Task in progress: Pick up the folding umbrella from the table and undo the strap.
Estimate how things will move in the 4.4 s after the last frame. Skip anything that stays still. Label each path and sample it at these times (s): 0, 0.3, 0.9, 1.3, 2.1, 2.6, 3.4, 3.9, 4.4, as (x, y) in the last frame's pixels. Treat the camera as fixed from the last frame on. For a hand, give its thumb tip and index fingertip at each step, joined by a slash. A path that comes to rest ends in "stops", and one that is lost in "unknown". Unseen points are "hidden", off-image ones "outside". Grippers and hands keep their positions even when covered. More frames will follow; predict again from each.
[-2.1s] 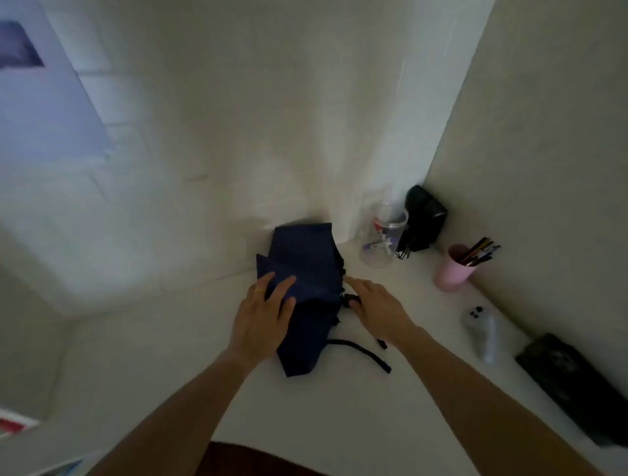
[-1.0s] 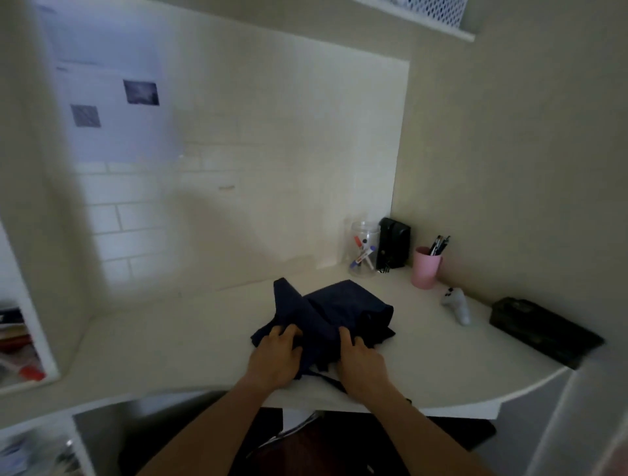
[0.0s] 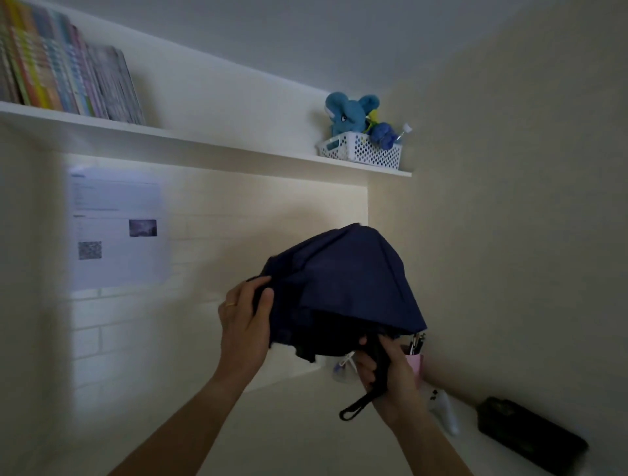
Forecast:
navy blue folding umbrella: (339, 290) (337, 285) (351, 302) (322, 357) (275, 450) (296, 429) (337, 423) (248, 358) (240, 378)
left hand: (267, 290)/(272, 278) (273, 293)/(272, 293) (207, 277)/(209, 283) (226, 316)/(229, 336) (260, 363)/(263, 370) (296, 416)/(274, 441) (314, 445)/(310, 445) (216, 329)/(211, 344) (202, 334)/(200, 346)
right hand: (374, 332)/(368, 334) (375, 328)/(372, 341) (380, 334)/(386, 324) (355, 376)/(359, 376) (286, 397)/(298, 378) (331, 349)/(329, 353) (346, 344)/(343, 346) (326, 266)/(324, 266) (269, 242)/(271, 242)

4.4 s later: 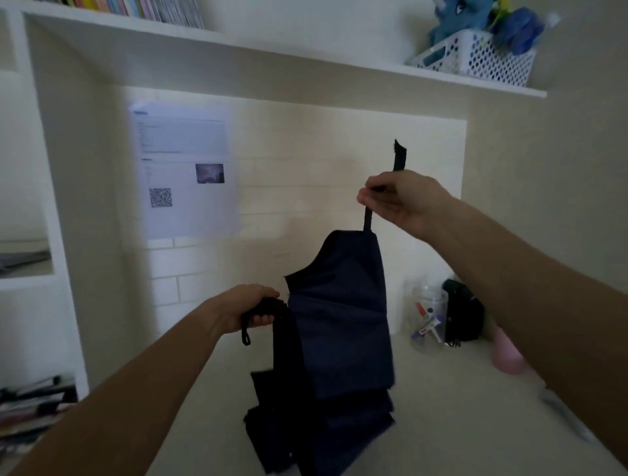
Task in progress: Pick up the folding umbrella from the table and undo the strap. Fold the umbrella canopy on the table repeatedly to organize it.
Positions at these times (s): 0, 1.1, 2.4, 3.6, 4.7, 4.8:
navy blue folding umbrella: (329, 353) (351, 426) (338, 412) (345, 427) (351, 423) (350, 424)
left hand: (279, 295)/(277, 308) (347, 456)/(338, 455) outside/(339, 457) (314, 407)/(307, 406) (338, 400)/(334, 366) (334, 413)/(335, 391)
right hand: (366, 185)/(366, 186) outside outside/(352, 446) (392, 420)/(390, 408) (390, 401)/(381, 375) (394, 407)/(386, 390)

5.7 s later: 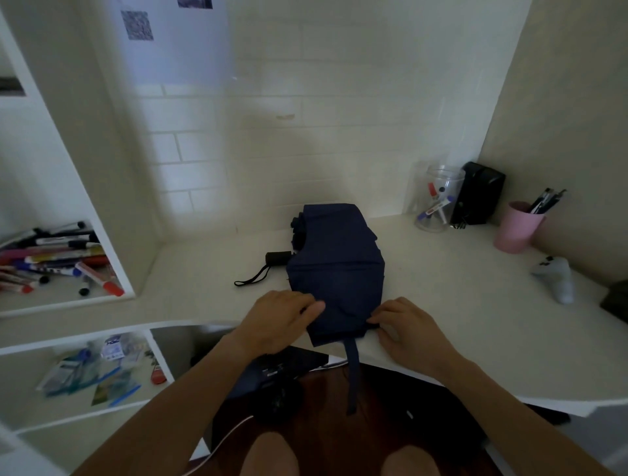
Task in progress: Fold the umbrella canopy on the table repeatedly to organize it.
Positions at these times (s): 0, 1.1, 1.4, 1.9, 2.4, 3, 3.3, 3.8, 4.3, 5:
left hand: (321, 304)/(306, 319) (331, 327)/(336, 289) (332, 328)/(337, 290) (329, 327)/(335, 289) (316, 272)/(293, 259) (304, 251)/(302, 264) (305, 264)/(298, 258) (315, 280)/(315, 260) (313, 291)/(311, 269) (318, 308)/(317, 300)
right hand: (384, 332)/(371, 323) (357, 299)/(354, 278) (376, 228)/(379, 237) (367, 235)/(373, 216) (369, 266)/(372, 237) (374, 259)/(375, 237) (383, 267)/(381, 246) (379, 273)/(380, 258) (379, 285)/(373, 268) (378, 296)/(382, 281)

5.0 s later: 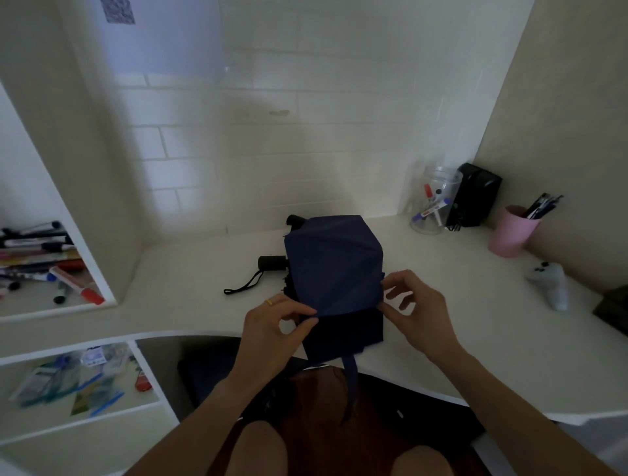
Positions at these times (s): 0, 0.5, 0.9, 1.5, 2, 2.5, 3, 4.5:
navy blue folding umbrella: (335, 281) (336, 284) (335, 284) (336, 285) (334, 282) (334, 274) (335, 267) (332, 278)
left hand: (315, 321)/(314, 313) (315, 340)/(312, 335) (322, 348)/(320, 342) (337, 314)/(336, 306) (339, 345)/(348, 312) (324, 327)/(335, 293) (324, 324)/(335, 292) (321, 315)/(318, 287)
right hand: (377, 306)/(382, 292) (389, 326)/(385, 316) (384, 318)/(379, 311) (387, 344)/(380, 345) (350, 331)/(340, 302) (355, 266)/(361, 249) (360, 233)/(364, 215) (364, 313)/(365, 295)

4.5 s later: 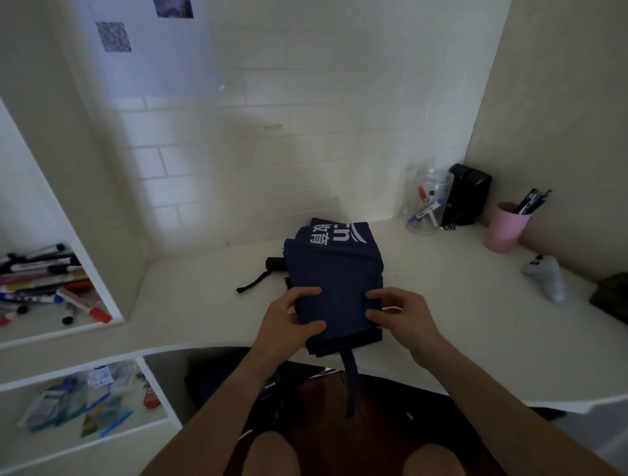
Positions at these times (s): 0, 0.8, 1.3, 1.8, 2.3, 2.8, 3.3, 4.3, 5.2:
left hand: (326, 319)/(321, 293) (325, 328)/(310, 295) (319, 320)/(306, 292) (324, 333)/(328, 298) (325, 332)/(328, 296) (322, 330)/(325, 300) (287, 274)/(277, 274) (301, 306)/(303, 272) (302, 292)/(299, 277)
right hand: (367, 315)/(367, 298) (370, 327)/(369, 294) (349, 328)/(341, 296) (359, 334)/(352, 296) (356, 239)/(358, 225) (378, 288)/(372, 285) (370, 319)/(365, 299) (373, 317)/(377, 293) (364, 309)/(370, 300)

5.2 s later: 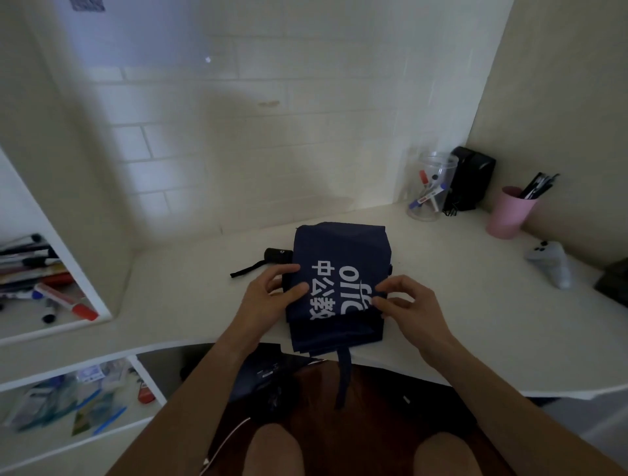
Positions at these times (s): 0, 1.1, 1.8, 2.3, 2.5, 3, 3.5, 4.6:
left hand: (306, 285)/(302, 268) (307, 297)/(304, 309) (302, 267)/(291, 254) (305, 295)/(307, 268) (310, 293)/(307, 268) (310, 306)/(309, 271) (298, 286)/(293, 263) (331, 336)/(336, 296)
right hand: (372, 300)/(378, 291) (366, 319)/(369, 303) (373, 329)/(369, 299) (366, 325)/(366, 308) (365, 337)/(364, 314) (322, 316)/(324, 284) (330, 335)/(327, 291) (372, 217)/(381, 194)

